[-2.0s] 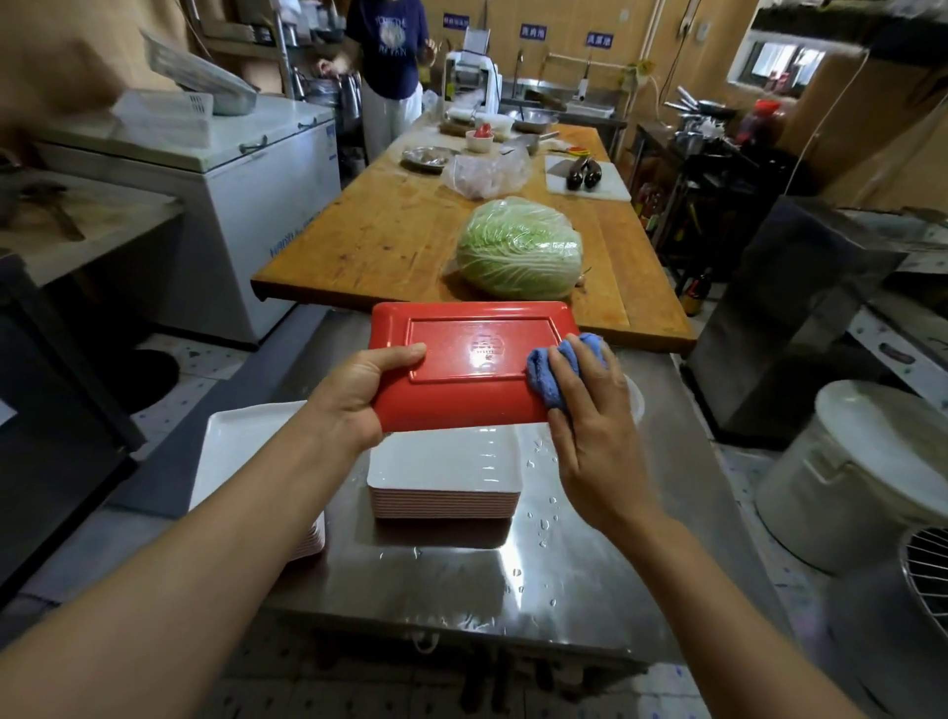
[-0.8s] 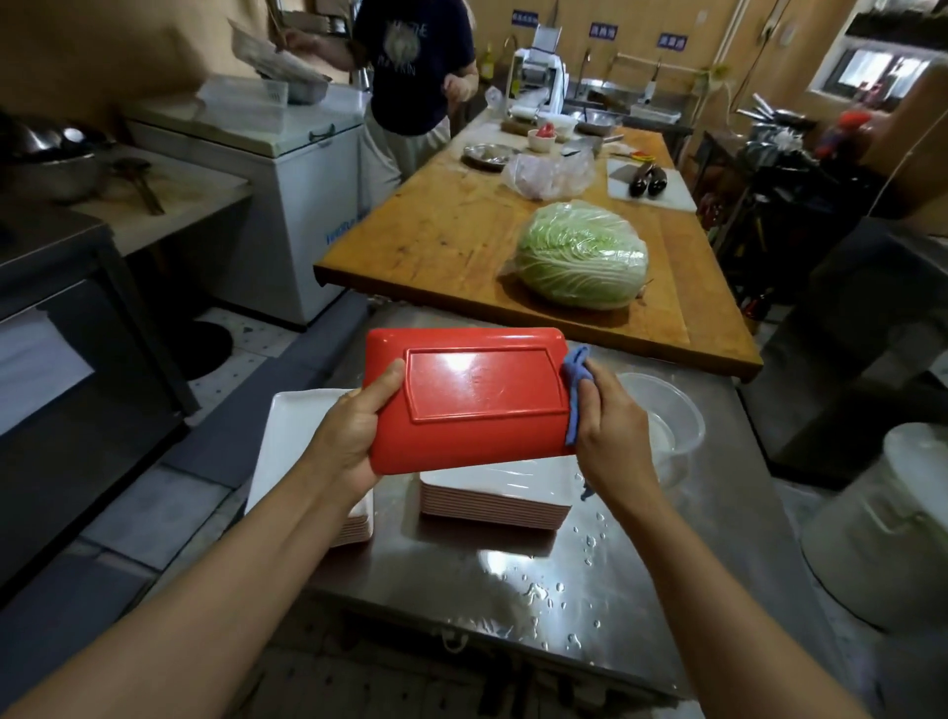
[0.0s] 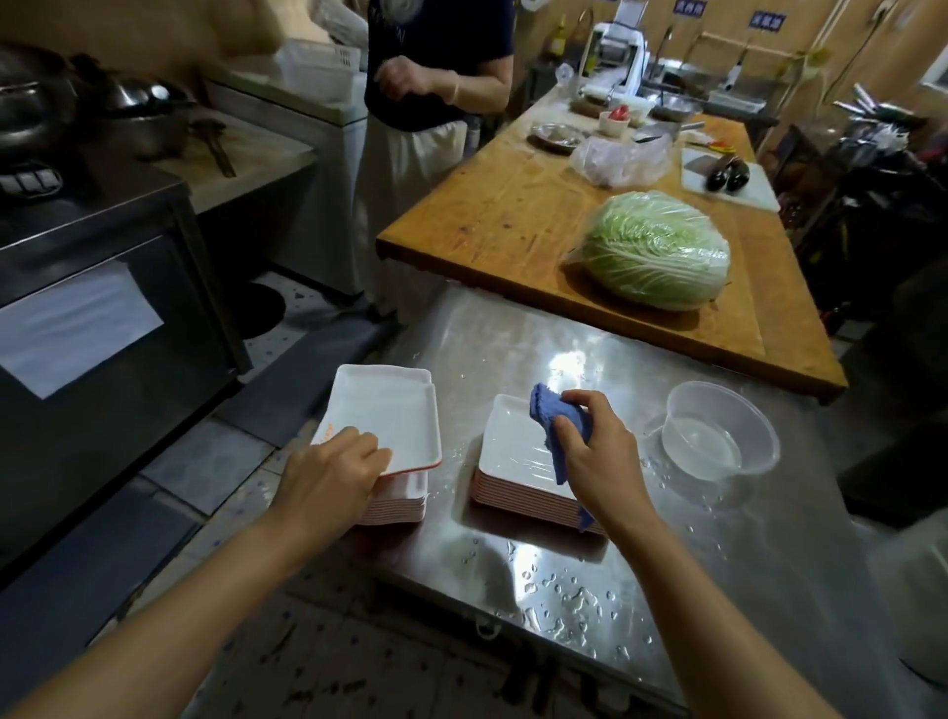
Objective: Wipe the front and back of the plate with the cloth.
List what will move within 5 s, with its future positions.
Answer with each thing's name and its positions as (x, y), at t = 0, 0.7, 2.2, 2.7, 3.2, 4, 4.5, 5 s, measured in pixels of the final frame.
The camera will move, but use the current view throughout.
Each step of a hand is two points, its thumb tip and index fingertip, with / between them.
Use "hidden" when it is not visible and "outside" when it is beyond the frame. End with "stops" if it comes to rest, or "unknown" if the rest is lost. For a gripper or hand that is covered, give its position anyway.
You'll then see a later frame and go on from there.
red and white rectangular plate: (526, 449) (526, 449) (561, 424) (679, 352) (682, 370) (644, 421) (628, 404) (613, 376)
blue cloth: (554, 422) (546, 438) (731, 444) (809, 446) (809, 449) (700, 404) (576, 403) (636, 426)
left hand: (364, 469)/(364, 478) (372, 518)/(366, 477) (517, 415)/(519, 403) (663, 348)/(673, 325) (662, 365)/(668, 341) (597, 407)/(604, 378) (559, 374)/(574, 353) (543, 352)/(566, 339)
right hand: (559, 413)/(559, 395) (551, 427)/(553, 411) (739, 426)/(736, 419) (816, 436)/(820, 426) (816, 439)/(816, 427) (717, 405)/(709, 382) (585, 401)/(569, 369) (659, 462)/(640, 430)

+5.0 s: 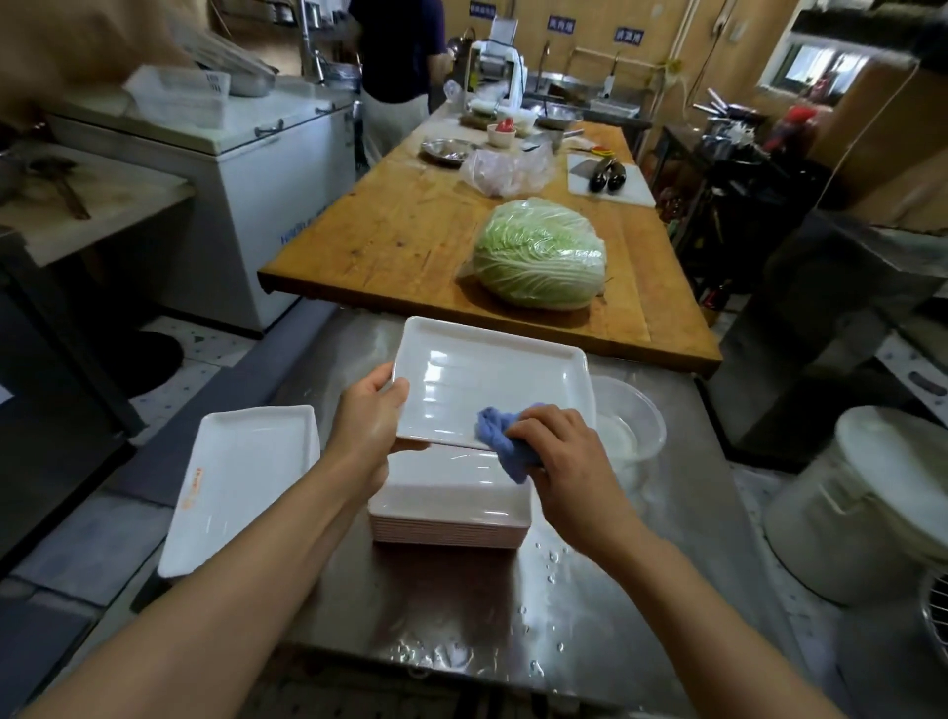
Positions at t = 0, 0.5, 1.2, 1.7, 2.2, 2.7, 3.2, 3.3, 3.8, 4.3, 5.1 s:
red and white rectangular plate: (493, 388) (505, 405) (502, 404) (485, 382) (516, 426) (512, 417) (509, 448) (500, 442) (496, 357) (523, 402) (515, 375)
blue cloth: (505, 440) (542, 428) (582, 387) (562, 428) (569, 417) (631, 352) (508, 340) (540, 350) (564, 401) (626, 433) (599, 375)
left hand: (401, 380)/(423, 363) (413, 385)/(436, 364) (406, 380)/(430, 360) (390, 364)/(408, 344) (518, 428)/(484, 364) (511, 422)/(511, 391) (513, 427)/(512, 392) (505, 427)/(500, 388) (492, 350)/(480, 322) (452, 316)/(457, 314) (467, 362)/(467, 356)
right hand: (531, 473)/(508, 444) (534, 449)/(509, 407) (593, 407)/(582, 372) (576, 490)/(554, 450) (581, 424)/(575, 412) (628, 334)/(615, 301) (524, 337)/(525, 285) (551, 349)/(553, 301) (554, 399)/(588, 338) (601, 434)/(608, 380) (597, 404)/(600, 343)

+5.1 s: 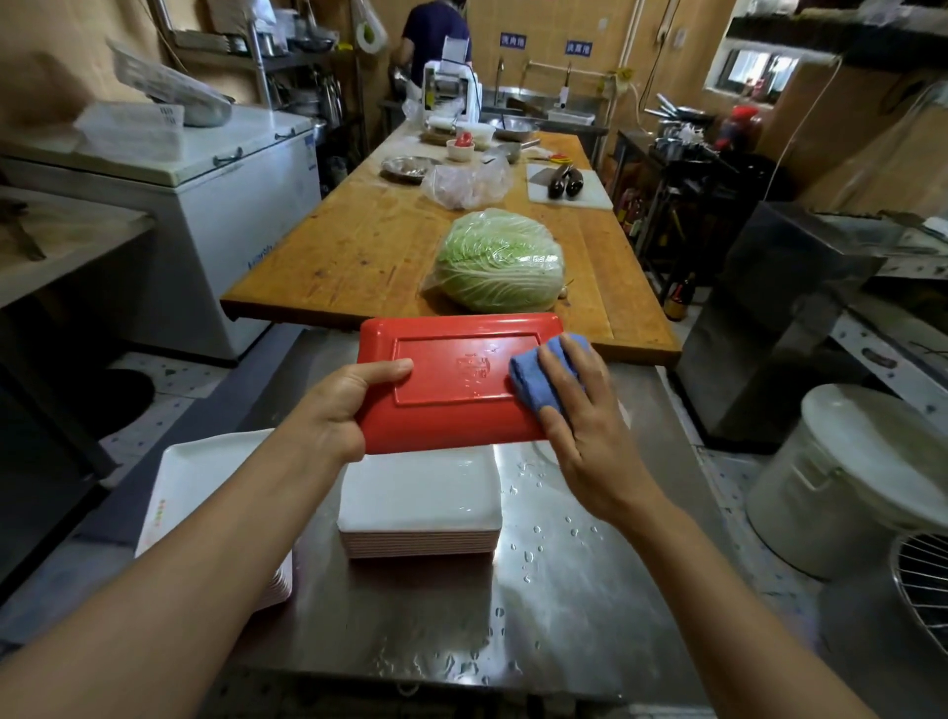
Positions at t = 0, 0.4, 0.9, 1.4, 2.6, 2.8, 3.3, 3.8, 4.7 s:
red and white rectangular plate: (465, 381) (486, 380) (464, 395) (431, 404) (184, 477) (190, 494) (208, 528) (213, 513) (208, 508)
blue cloth: (542, 374) (488, 411) (448, 378) (515, 374) (346, 443) (340, 452) (363, 463) (430, 452) (531, 456)
left hand: (417, 372)/(417, 366) (438, 358)/(458, 380) (406, 367)/(423, 377) (371, 379)/(381, 377) (167, 495)/(146, 502) (159, 566)/(152, 566) (162, 643)/(175, 619) (283, 546)/(236, 540) (338, 490)/(343, 481)
right hand: (542, 402)/(542, 344) (455, 441)/(460, 385) (427, 398)/(423, 346) (524, 374)/(513, 352) (350, 439)/(355, 427) (346, 454)/(352, 439) (369, 461)/(372, 448) (435, 452)/(438, 440) (536, 448)/(536, 439)

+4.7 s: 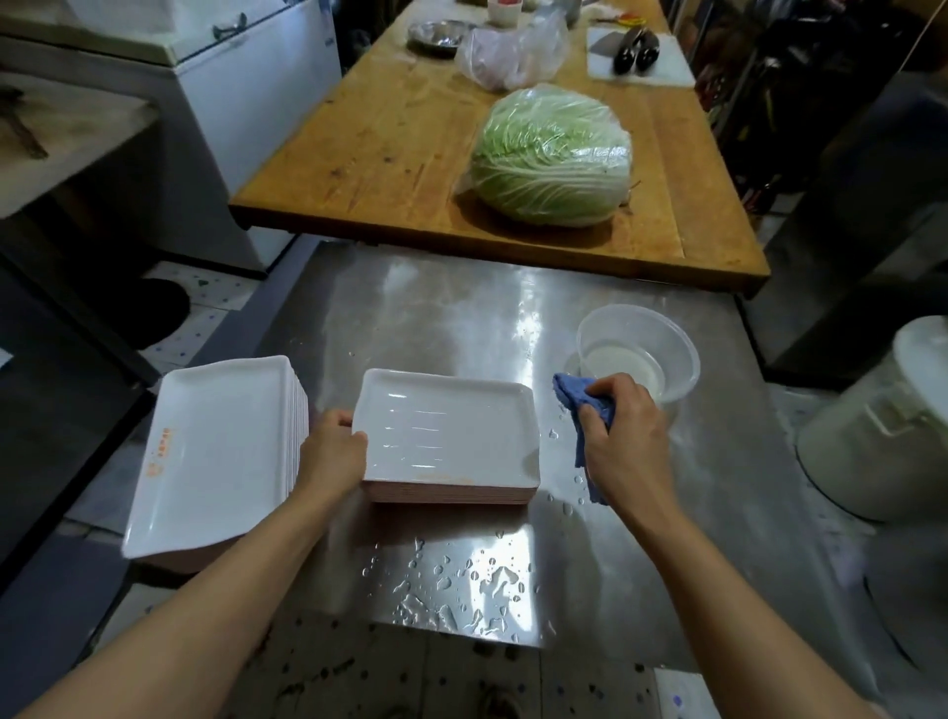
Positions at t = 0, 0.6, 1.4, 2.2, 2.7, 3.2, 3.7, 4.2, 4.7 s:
red and white rectangular plate: (447, 428) (555, 316) (620, 297) (563, 395) (503, 466) (504, 483) (558, 501) (529, 455) (515, 402)
blue cloth: (582, 409) (682, 377) (741, 384) (610, 412) (362, 496) (430, 485) (464, 474) (643, 483) (639, 502)
left hand: (355, 434)/(361, 423) (505, 337)/(490, 299) (592, 305)/(601, 268) (478, 457)/(477, 390) (363, 550)/(383, 458) (343, 575)/(375, 513) (419, 577)/(456, 482) (405, 550)/(423, 459) (404, 485)/(403, 403)
right hand: (588, 401)/(590, 389) (688, 365)/(692, 357) (750, 374)/(752, 364) (629, 417)/(627, 367) (359, 522)/(361, 445) (436, 446)/(433, 425) (483, 407)/(487, 406) (666, 430)/(659, 414) (575, 556)/(558, 493)

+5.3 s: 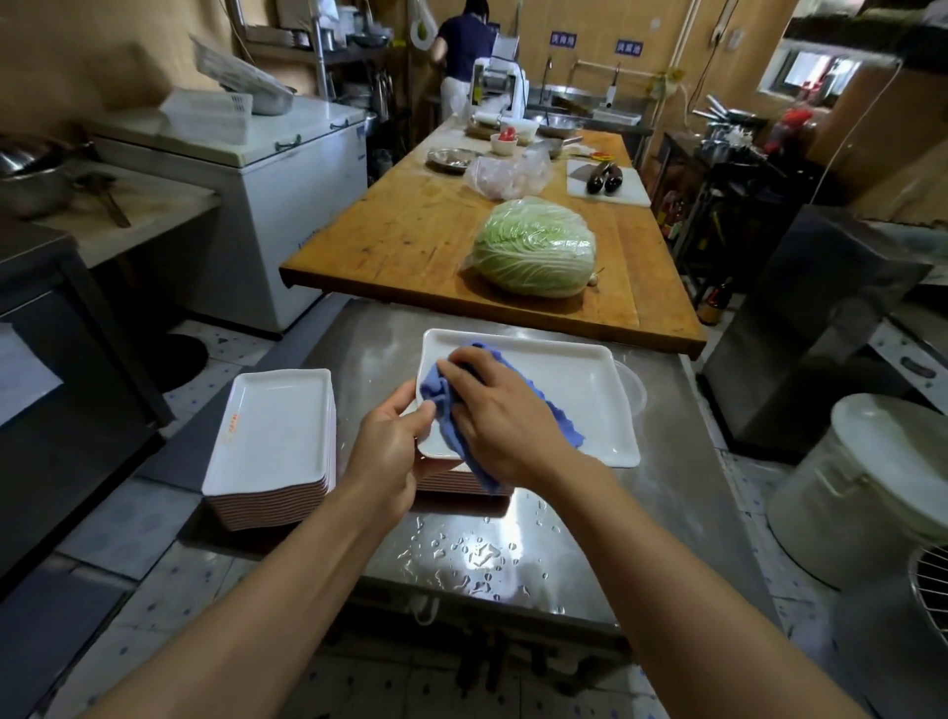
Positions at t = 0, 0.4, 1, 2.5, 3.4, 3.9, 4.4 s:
red and white rectangular plate: (524, 397) (486, 401) (486, 406) (481, 419) (492, 371) (512, 401) (493, 394)
blue cloth: (474, 412) (537, 422) (547, 420) (532, 348) (579, 412) (614, 409) (580, 389)
left hand: (435, 402)/(444, 374) (401, 402)/(414, 374) (426, 381)/(408, 380) (473, 413)/(461, 369) (451, 346)/(448, 330) (475, 372)/(476, 340) (448, 376)/(445, 356)
right hand: (449, 394)/(438, 362) (528, 420)/(532, 385) (568, 439)/(570, 430) (535, 324)/(548, 276) (552, 410)/(563, 333) (579, 396)/(565, 335) (579, 366)/(566, 321)

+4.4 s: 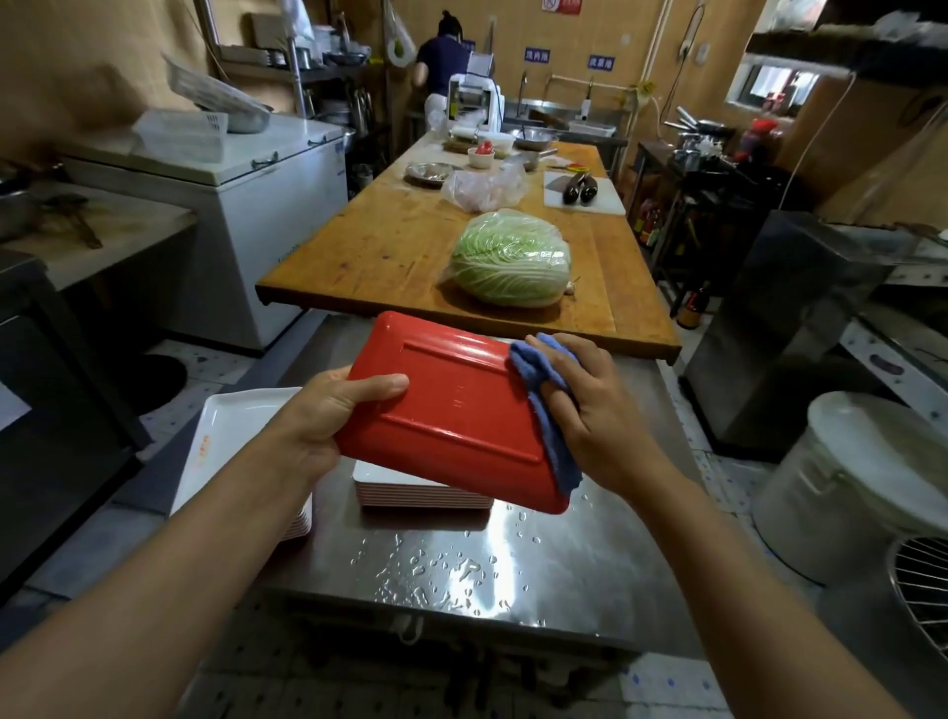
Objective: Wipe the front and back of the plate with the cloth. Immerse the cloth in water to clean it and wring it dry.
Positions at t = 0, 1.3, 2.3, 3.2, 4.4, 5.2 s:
red and white rectangular plate: (456, 409) (331, 425) (263, 464) (253, 443) (253, 443) hidden
blue cloth: (545, 400) (376, 418) (382, 460) (485, 422) (598, 343) (593, 365)
left hand: (412, 392)/(411, 372) (235, 393)/(257, 412) (203, 526)/(214, 507) (371, 450)/(360, 417) (610, 330)/(603, 337) (582, 346)/(584, 357)
right hand: (544, 378)/(530, 334) (372, 397)/(372, 362) (384, 414)/(380, 416) (497, 402)/(498, 388) (599, 333)/(604, 338) (595, 348)/(593, 363)

